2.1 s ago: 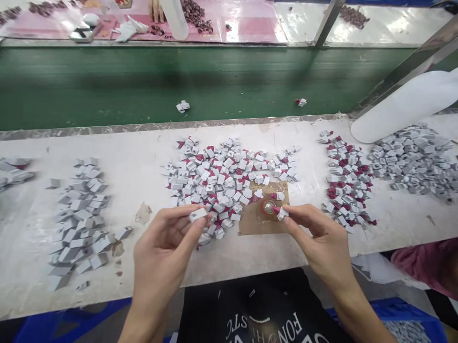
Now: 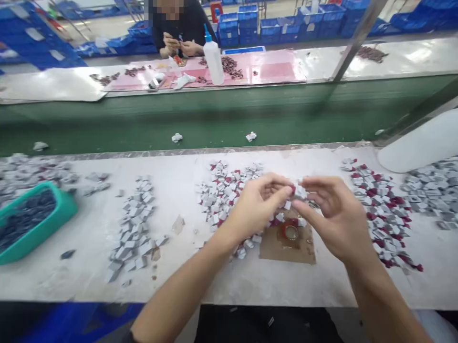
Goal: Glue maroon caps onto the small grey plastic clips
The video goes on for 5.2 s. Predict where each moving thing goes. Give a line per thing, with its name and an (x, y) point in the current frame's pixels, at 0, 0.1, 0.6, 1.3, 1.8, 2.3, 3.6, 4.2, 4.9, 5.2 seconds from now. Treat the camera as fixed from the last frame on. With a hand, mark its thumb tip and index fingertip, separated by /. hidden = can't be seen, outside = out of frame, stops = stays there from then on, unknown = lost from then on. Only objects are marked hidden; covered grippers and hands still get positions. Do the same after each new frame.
grey clip with maroon cap: (298, 191) (291, 219) (307, 252) (309, 245) (306, 238) (331, 245) (261, 135) (226, 158) stops
grey clip with maroon cap: (380, 132) (380, 132) (380, 132) (380, 132) (380, 132) (380, 132) (304, 135) (308, 202) (289, 300) (308, 267)
small grey plastic piece: hidden (157, 244) (155, 246) (214, 229) (257, 245) (318, 245) hidden hidden hidden hidden
left hand: (293, 188)/(295, 189) (293, 213)/(295, 213) (167, 242)/(163, 237) (211, 229)/(210, 221) (252, 247)/(250, 237) (301, 239)/(301, 232) (266, 121)/(266, 123) (298, 204)/(302, 199) (244, 263)/(246, 257) (153, 253)/(153, 254)
right hand: (294, 198)/(297, 184) (294, 220)/(291, 212) (318, 254)/(315, 250) (311, 245)/(306, 243) (308, 243)/(301, 239) (321, 241)/(317, 233) (295, 123)/(299, 121) (307, 202)/(305, 194) (299, 285)/(294, 281) (314, 265)/(312, 257)

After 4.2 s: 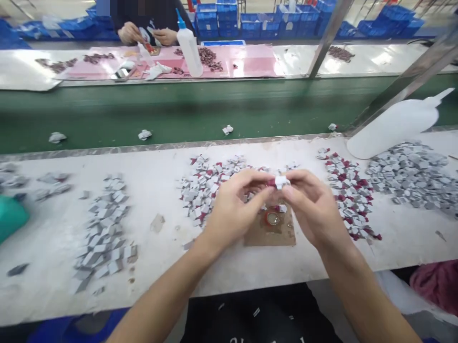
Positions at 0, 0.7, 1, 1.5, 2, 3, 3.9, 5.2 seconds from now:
grey clip with maroon cap: (280, 181) (266, 270) (286, 246) (284, 229) (291, 226) (270, 193) (142, 137) (142, 137)
grey clip with maroon cap: (332, 127) (332, 127) (332, 127) (332, 127) (332, 127) (332, 127) (289, 150) (289, 227)
small grey plastic piece: hidden (122, 262) (130, 259) (153, 249) (233, 226) (272, 190) hidden hidden
left hand: (276, 189)/(280, 185) (228, 251)/(229, 245) (131, 253)/(131, 255) (157, 253)/(151, 246) (238, 228)/(232, 221) (272, 194)/(274, 189) (277, 150)/(279, 146) (172, 253)/(175, 242)
right hand: (283, 185)/(283, 180) (279, 265)/(275, 262) (295, 247)/(292, 239) (289, 233)/(285, 225) (294, 230)/(293, 221) (276, 192)/(269, 182) (289, 151)/(284, 144) (293, 232)/(288, 223)

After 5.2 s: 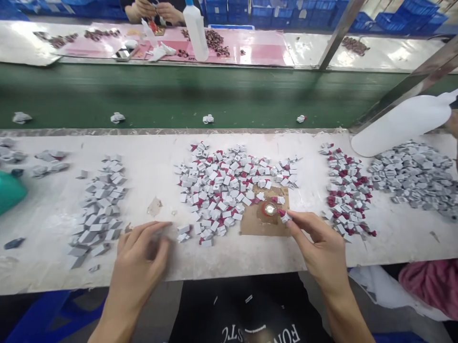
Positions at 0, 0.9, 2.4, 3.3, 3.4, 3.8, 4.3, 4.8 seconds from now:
grey clip with maroon cap: (284, 216) (297, 207) hidden (217, 120) stops
grey clip with maroon cap: (301, 118) (301, 118) (278, 131) (271, 230) (280, 228) (281, 217) (280, 213) (296, 212)
small grey plastic piece: hidden hidden hidden hidden hidden hidden (158, 222) (275, 209)
left hand: (164, 236)/(169, 226) (278, 208)/(278, 201) unknown
right hand: (288, 222)/(283, 213) (300, 207)/(296, 201) (271, 127)/(274, 127) (278, 239)/(275, 227) (285, 234)/(284, 223) (285, 223)/(283, 214) (282, 219)/(281, 210) (292, 216)/(291, 206)

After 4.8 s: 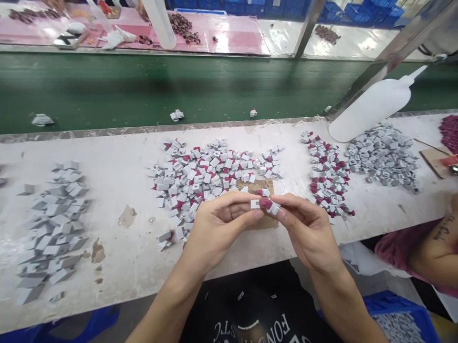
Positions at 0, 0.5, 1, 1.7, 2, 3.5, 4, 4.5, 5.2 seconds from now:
grey clip with maroon cap: (270, 206) (268, 204) (230, 147) (230, 113) (35, 110) stops
grey clip with maroon cap: (253, 113) (253, 113) (253, 113) (244, 166) (281, 213) (260, 202) (266, 197) stops
small grey plastic piece: hidden hidden hidden hidden hidden hidden (227, 197) (247, 191) (249, 198)
left hand: (271, 212)/(268, 201) (272, 214)/(269, 205) (233, 159)/(229, 151) (236, 114)/(231, 109) (135, 183)/(137, 175) unknown
right hand: (273, 209)/(271, 199) (266, 211)/(264, 202) (238, 144)/(229, 136) (254, 170)/(255, 170) (286, 221)/(286, 213) (269, 209)/(263, 202) (272, 201)/(272, 194) stops

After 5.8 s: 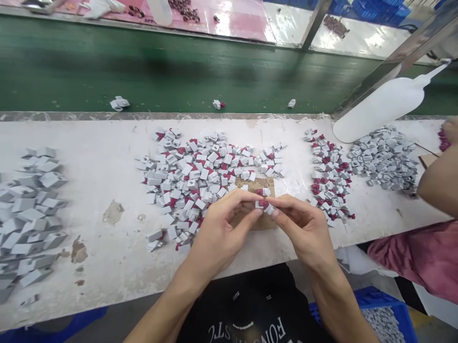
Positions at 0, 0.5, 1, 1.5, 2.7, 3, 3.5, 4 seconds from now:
grey clip with maroon cap: (267, 207) (159, 88) (212, 98) (148, 85) stops
grey clip with maroon cap: (218, 105) (218, 105) (253, 153) (262, 217) (259, 205) (258, 205) (273, 201) (265, 205)
small grey plastic piece: hidden hidden hidden hidden (126, 191) (132, 193) (252, 198) (253, 202)
left hand: (264, 207)/(267, 202) (188, 127)/(185, 119) (224, 102)/(217, 99) (56, 181)/(44, 179) (134, 197)/(129, 190) (145, 197)/(133, 187) (261, 202)/(260, 195) (260, 206)/(264, 199)
right hand: (269, 208)/(264, 201) (205, 106)/(193, 97) (258, 164)/(260, 163) (268, 224)/(268, 215) (266, 211)/(264, 203) (266, 211)/(263, 205) (278, 201)/(272, 192) (264, 205)/(260, 198)

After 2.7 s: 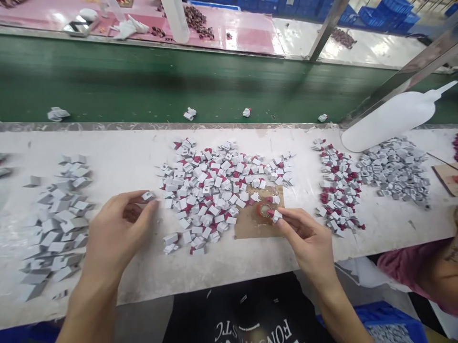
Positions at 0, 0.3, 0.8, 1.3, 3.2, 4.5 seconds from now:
grey clip with maroon cap: (275, 215) (274, 215) (298, 216) (292, 220) (161, 104) (161, 104)
grey clip with maroon cap: (247, 112) (247, 112) (247, 112) (247, 112) (296, 212) (275, 202)
small grey plastic piece: (148, 196) (155, 198) (267, 207) (267, 211) hidden hidden
left hand: (155, 202)/(149, 195) (167, 203)/(157, 193) (275, 212)/(274, 205) (274, 215)/(278, 209) (60, 197)/(64, 192) (268, 204)/(266, 198)
right hand: (277, 219)/(276, 212) (278, 219)/(275, 213) (291, 211)/(286, 202) (278, 214)/(274, 207) (299, 222)/(299, 212) (276, 204)/(274, 194)

